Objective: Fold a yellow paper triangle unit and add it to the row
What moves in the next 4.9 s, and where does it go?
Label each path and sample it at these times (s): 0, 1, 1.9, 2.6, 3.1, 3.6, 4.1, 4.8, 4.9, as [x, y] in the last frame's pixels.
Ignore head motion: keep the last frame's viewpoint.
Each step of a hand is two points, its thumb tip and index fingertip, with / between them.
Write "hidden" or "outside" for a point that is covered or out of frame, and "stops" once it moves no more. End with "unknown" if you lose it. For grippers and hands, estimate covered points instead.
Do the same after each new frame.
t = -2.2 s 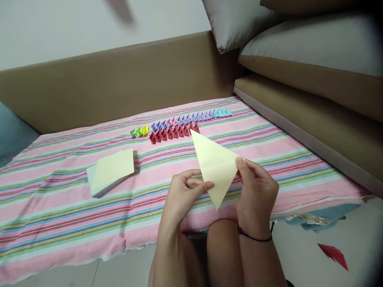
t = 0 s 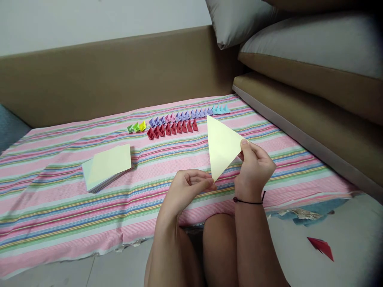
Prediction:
pale yellow origami paper sheet: [222, 146] [194, 148] [194, 173] [198, 170] [198, 173] [210, 165] [195, 154] [189, 154] [190, 153]
left hand: [217, 179]/[214, 181] [181, 155]/[181, 154] [189, 167]/[196, 169] [181, 167]/[187, 171] [192, 168]/[196, 168] [153, 164]/[158, 162] [193, 162]/[191, 163] [194, 163]/[186, 153] [195, 164]/[185, 154]
right hand: [245, 140]/[242, 141] [212, 153]/[208, 155] [199, 166]/[197, 169] [234, 162]/[232, 164] [205, 168]/[202, 172] [229, 165]/[226, 167] [212, 163]/[211, 160] [199, 172]/[204, 154] [201, 169]/[204, 155]

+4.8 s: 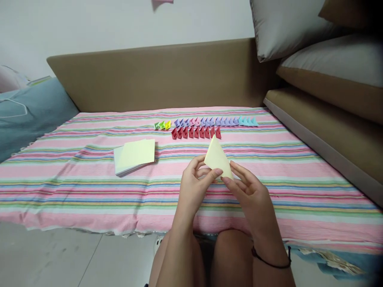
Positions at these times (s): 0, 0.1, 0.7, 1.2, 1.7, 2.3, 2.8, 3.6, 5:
pale yellow origami paper sheet: [217, 159] [218, 158] [218, 160] [234, 168] [219, 183] [217, 180] [219, 170] [229, 176] [222, 192]
left hand: [223, 168]/[213, 157] [223, 169]/[212, 157] [220, 167]/[209, 155] [209, 174]/[206, 164] [204, 170]/[190, 151] [200, 169]/[196, 162] [200, 171]/[194, 160] [225, 185]/[228, 171] [217, 181]/[216, 184]
right hand: [225, 178]/[230, 162] [227, 176]/[230, 163] [235, 171]/[230, 162] [254, 171]/[243, 167] [237, 179]/[230, 177] [240, 194]/[241, 177] [241, 188]/[242, 175] [246, 181]/[245, 178] [228, 186]/[226, 178]

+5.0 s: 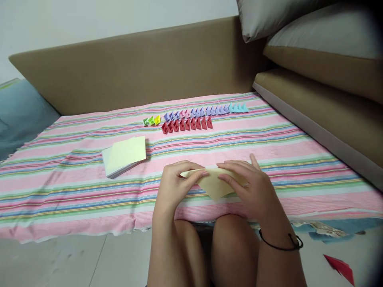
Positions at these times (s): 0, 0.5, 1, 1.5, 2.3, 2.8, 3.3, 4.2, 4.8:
pale yellow origami paper sheet: [214, 182] [214, 176] [214, 177] [211, 174] [215, 174] [230, 152] [217, 162] [219, 166] [218, 179]
left hand: [208, 172]/[207, 174] [204, 169]/[205, 172] [209, 169]/[213, 171] [200, 166]/[204, 169] [208, 168]/[212, 171] [169, 152]/[172, 152] [207, 159]/[211, 171] [212, 167]/[214, 178] [215, 166]/[220, 168]
right hand: [219, 175]/[217, 168] [221, 172]/[219, 173] [222, 171]/[221, 174] [236, 170]/[235, 172] [226, 169]/[225, 173] [255, 163]/[257, 160] [234, 167]/[233, 165] [232, 164]/[230, 167] [221, 169]/[218, 172]

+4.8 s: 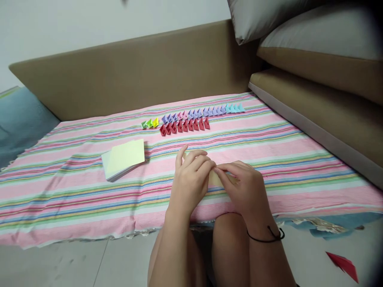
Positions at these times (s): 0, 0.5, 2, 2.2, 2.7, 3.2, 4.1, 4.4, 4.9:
pale yellow origami paper sheet: [215, 179] [202, 183] [201, 156] [202, 159] [204, 160] [197, 165] [214, 160] [221, 163] [210, 157]
left hand: [211, 167]/[217, 168] [172, 161]/[181, 162] [186, 159]/[189, 161] [192, 160]/[191, 160] [196, 158]/[195, 161] [197, 158]/[193, 155] [204, 157]/[196, 147] [242, 190]/[229, 151] [191, 155]/[197, 148]
right hand: [218, 169]/[215, 172] [214, 177]/[210, 181] [219, 167]/[217, 160] [217, 168]/[218, 166] [224, 165]/[227, 153] [212, 177]/[216, 162] [228, 160]/[226, 166] [224, 164]/[227, 170] [238, 159]/[240, 164]

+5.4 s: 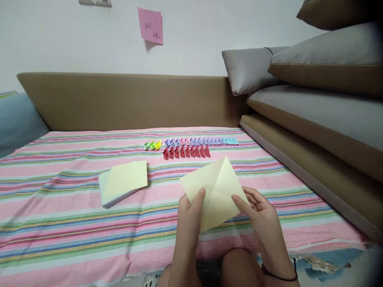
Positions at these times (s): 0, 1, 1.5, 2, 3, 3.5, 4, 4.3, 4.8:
pale yellow origami paper sheet: [215, 193] [215, 160] [213, 175] [221, 165] [214, 180] [213, 179] [214, 181] [223, 167] [208, 165]
left hand: [207, 187]/[208, 186] [198, 155]/[195, 168] [197, 169]/[191, 185] [214, 169]/[213, 168] [210, 173]/[213, 175] [201, 172]/[206, 176] [192, 172]/[196, 174] [170, 163]/[170, 167] [208, 165]/[207, 169]
right hand: [234, 196]/[236, 189] [234, 151]/[224, 154] [228, 168]/[221, 172] [221, 171]/[220, 167] [217, 174]/[215, 179] [226, 175]/[225, 168] [231, 175]/[228, 179] [241, 169]/[235, 168] [226, 168]/[224, 159]

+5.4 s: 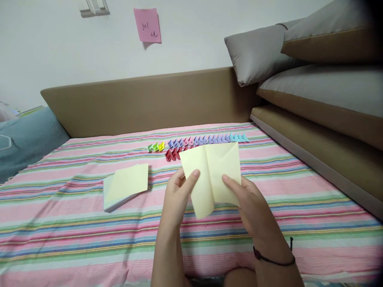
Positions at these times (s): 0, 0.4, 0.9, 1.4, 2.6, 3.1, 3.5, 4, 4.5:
pale yellow origami paper sheet: [212, 177] [218, 171] [220, 169] [213, 189] [209, 187] [211, 192] [203, 184] [212, 183] [210, 193]
left hand: [200, 169]/[201, 167] [198, 169]/[193, 166] [203, 175]/[208, 172] [211, 181]/[211, 184] [199, 180]/[201, 184] [200, 181]/[204, 185] [175, 178]/[180, 179] [201, 180]/[204, 183] [206, 182]/[210, 187]
right hand: [223, 173]/[215, 170] [222, 173]/[217, 166] [221, 177]/[238, 151] [216, 181]/[214, 183] [220, 183]/[218, 184] [221, 184]/[221, 187] [228, 181]/[227, 183] [223, 180]/[220, 181] [214, 184]/[213, 189]

